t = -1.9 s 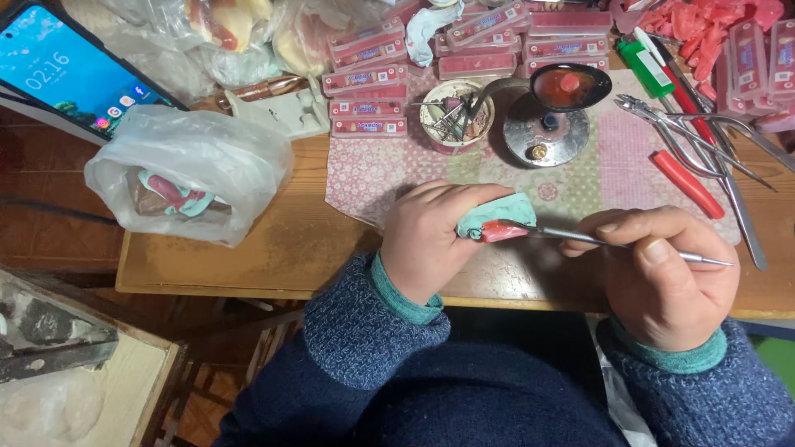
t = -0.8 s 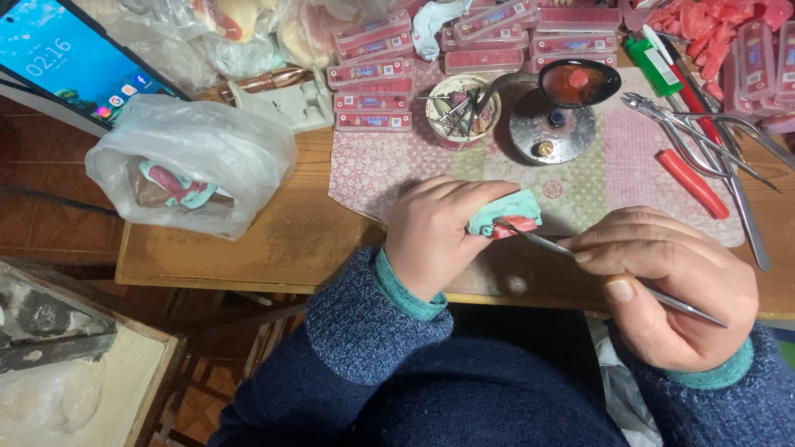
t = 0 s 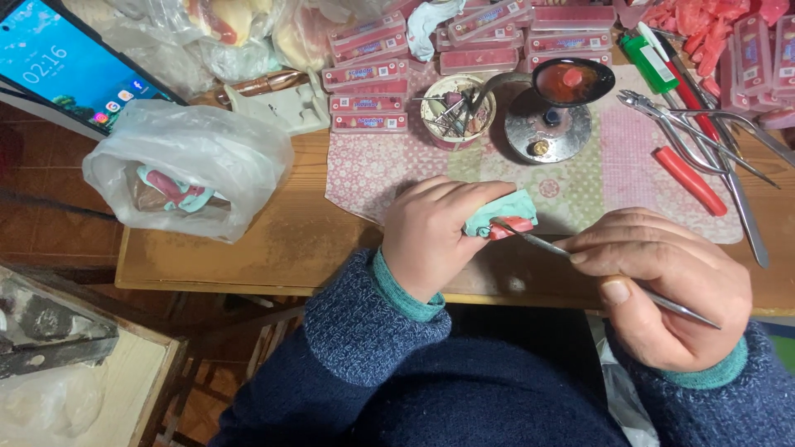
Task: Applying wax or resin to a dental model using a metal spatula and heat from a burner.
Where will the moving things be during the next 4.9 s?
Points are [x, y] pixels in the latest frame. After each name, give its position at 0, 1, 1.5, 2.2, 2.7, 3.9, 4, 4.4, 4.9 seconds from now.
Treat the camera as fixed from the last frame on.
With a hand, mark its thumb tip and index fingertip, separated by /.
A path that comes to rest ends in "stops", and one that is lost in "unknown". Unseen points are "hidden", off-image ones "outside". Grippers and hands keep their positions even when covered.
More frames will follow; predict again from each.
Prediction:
metal wax spatula: [606, 272] [681, 124] [681, 140] [616, 216] [619, 220] [611, 249] [621, 242] [633, 236] [674, 108]
left hand: [501, 227]/[509, 187] [491, 221]/[506, 167] [492, 217]/[500, 167] [493, 223]/[504, 175] [496, 222]/[504, 175] [491, 227]/[506, 185] stops
right hand: [606, 273]/[592, 258] [708, 122]/[667, 116] [716, 136]/[670, 142] [642, 214]/[609, 216] [643, 223]/[614, 221] [615, 248]/[596, 240] [631, 246]/[608, 244] [648, 237]/[621, 234] [706, 99]/[668, 113]

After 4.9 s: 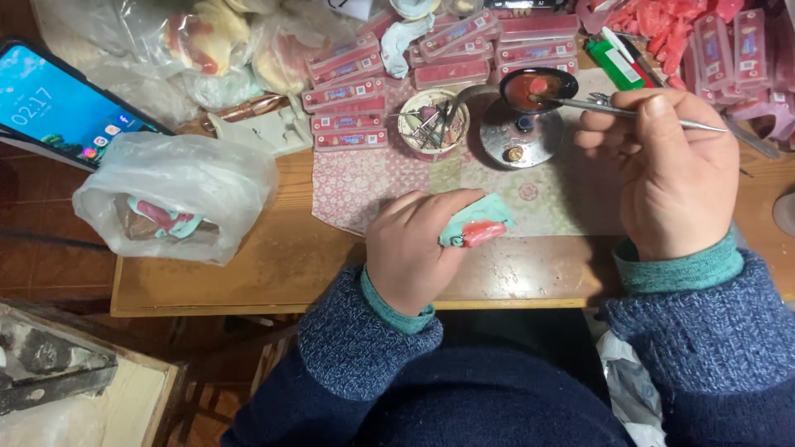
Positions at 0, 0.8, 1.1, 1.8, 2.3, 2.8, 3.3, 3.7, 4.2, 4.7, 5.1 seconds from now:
metal wax spatula: [634, 114] [589, 224] [598, 233] [608, 257] [592, 261] [604, 258] [633, 117] [604, 186] [583, 218] [584, 240] [569, 279]
right hand: [661, 104]/[629, 118] [626, 217]/[594, 232] [632, 230]/[600, 235] [631, 261]/[608, 254] [603, 262]/[585, 257] [615, 258]/[597, 257] [668, 108]/[629, 121] [662, 183]/[621, 201] [621, 220]/[589, 229] [632, 245]/[582, 238] [601, 309]/[575, 279]

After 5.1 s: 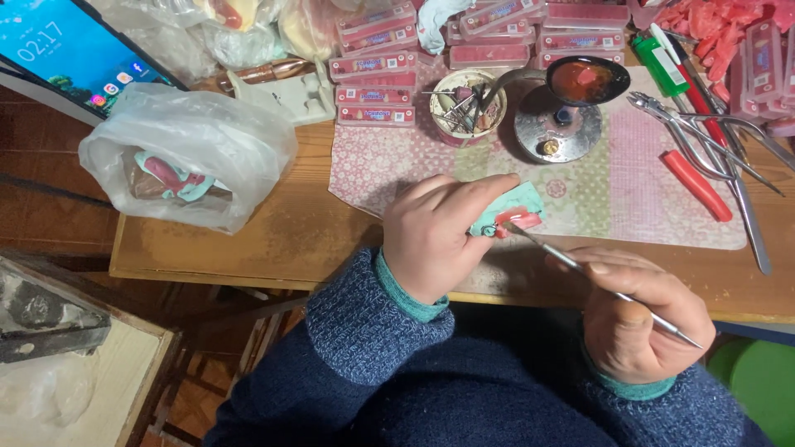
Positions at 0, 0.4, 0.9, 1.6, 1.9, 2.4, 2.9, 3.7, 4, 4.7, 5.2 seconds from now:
teal dental model with red wax: [509, 211] [509, 211] [503, 211] [504, 210] [508, 215] [505, 224] [499, 232] [496, 228] stops
metal wax spatula: [600, 281] [584, 297] [590, 296] [583, 294] [707, 182] [696, 119] [640, 246] [630, 289] [632, 276] [707, 131] [678, 168]
left hand: [491, 229]/[512, 178] [482, 227]/[509, 178] [490, 228]/[503, 176] [492, 225]/[501, 176] [506, 222]/[511, 180] [520, 242]/[515, 197] [511, 248]/[513, 205] [512, 251]/[513, 202] [512, 250]/[512, 202] [515, 245]/[512, 200] [512, 243]/[508, 197]
right hand: [635, 315]/[604, 281] [596, 326]/[584, 284] [594, 332]/[587, 290] [585, 324]/[580, 288] [748, 175]/[721, 183] [723, 110]/[692, 116] [715, 249]/[658, 262] [665, 304]/[638, 299] [674, 292]/[640, 278] [739, 120]/[688, 134] [738, 168]/[678, 187]

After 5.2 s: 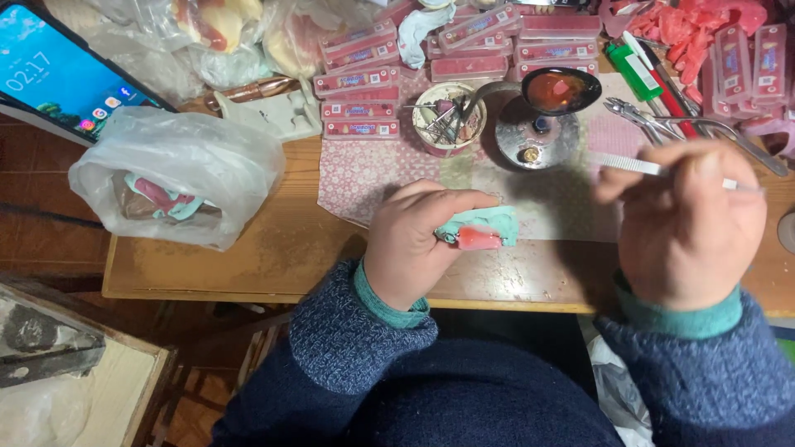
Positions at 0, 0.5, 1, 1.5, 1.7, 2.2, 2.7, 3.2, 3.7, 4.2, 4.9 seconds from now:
metal wax spatula: [652, 169] [611, 262] [610, 259] [606, 263] [602, 260] [664, 240] [661, 130] [602, 243] [595, 248] [607, 251] [610, 275]
left hand: [496, 246]/[490, 201] [498, 246]/[492, 201] [499, 249]/[491, 201] [499, 246]/[492, 201] [499, 246]/[492, 200] [488, 238]/[489, 197] [482, 235]/[490, 194] [480, 233]/[486, 195] stops
right hand: [708, 166]/[654, 186] [652, 265]/[613, 262] [649, 260]/[614, 258] [644, 273]/[611, 264] [635, 267]/[604, 262] [702, 243]/[659, 243] [702, 122]/[657, 133] [660, 247]/[606, 247] [637, 253]/[597, 252] [646, 255]/[606, 251] [647, 289]/[613, 276]

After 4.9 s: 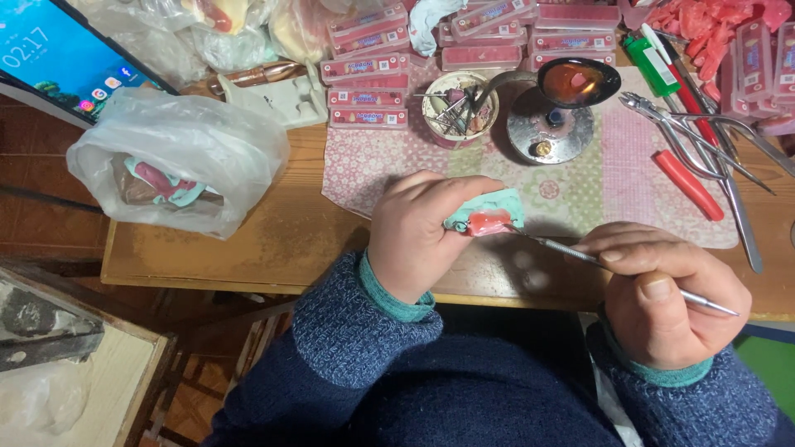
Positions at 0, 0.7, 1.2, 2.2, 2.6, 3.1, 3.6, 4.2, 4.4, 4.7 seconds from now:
metal wax spatula: [620, 269] [649, 162] [638, 172] [572, 291] [550, 300] [552, 295] [547, 298] [571, 287] [556, 298] [569, 290]
left hand: [483, 221]/[494, 184] [482, 218]/[489, 178] [473, 211]/[476, 175] [469, 217]/[477, 179] [467, 221]/[476, 180] [476, 222]/[477, 180] [476, 223]/[477, 181] [480, 219]/[477, 184] [474, 222]/[478, 182] [485, 219]/[477, 186]
right hand: [658, 283]/[623, 270] [671, 158]/[644, 156] [647, 172]/[628, 177] [572, 299]/[568, 280] [549, 310]/[543, 290] [548, 307]/[547, 285] [538, 306]/[540, 286] [565, 297]/[568, 274] [547, 311]/[547, 287] [564, 304]/[568, 281]

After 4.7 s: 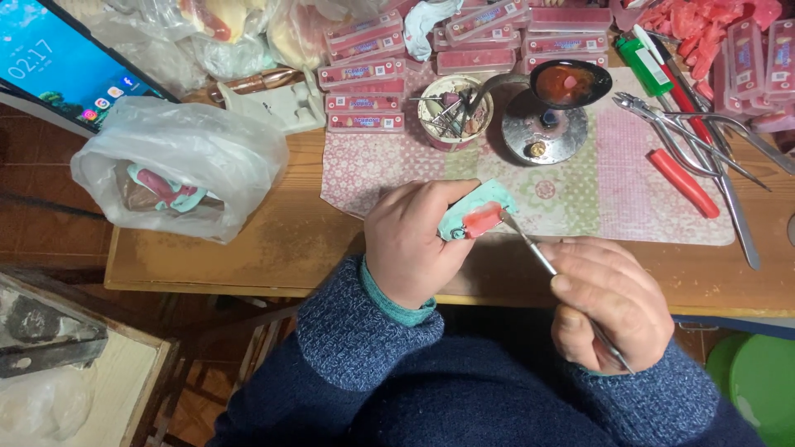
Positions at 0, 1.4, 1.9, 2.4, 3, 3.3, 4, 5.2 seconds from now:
teal dental model with red wax: [478, 211] [482, 214] [484, 212] [484, 215] [485, 216] [488, 217] [486, 217] [489, 225]
metal wax spatula: [565, 289] [668, 120] [674, 136] [600, 229] [636, 217] [668, 141] [686, 202] [681, 118]
left hand: [482, 220]/[473, 187] [477, 222]/[481, 184] [476, 220]/[482, 181] [484, 226]/[483, 186] [484, 227]/[484, 187] [479, 225]/[489, 187] [485, 225]/[486, 189] [485, 234]/[489, 195]
right hand: [561, 303]/[564, 280] [686, 111]/[661, 118] [705, 136]/[681, 146] [630, 232]/[607, 238] [653, 222]/[636, 215] [727, 93]/[694, 119] [727, 174]/[697, 195] [703, 118]/[669, 125]

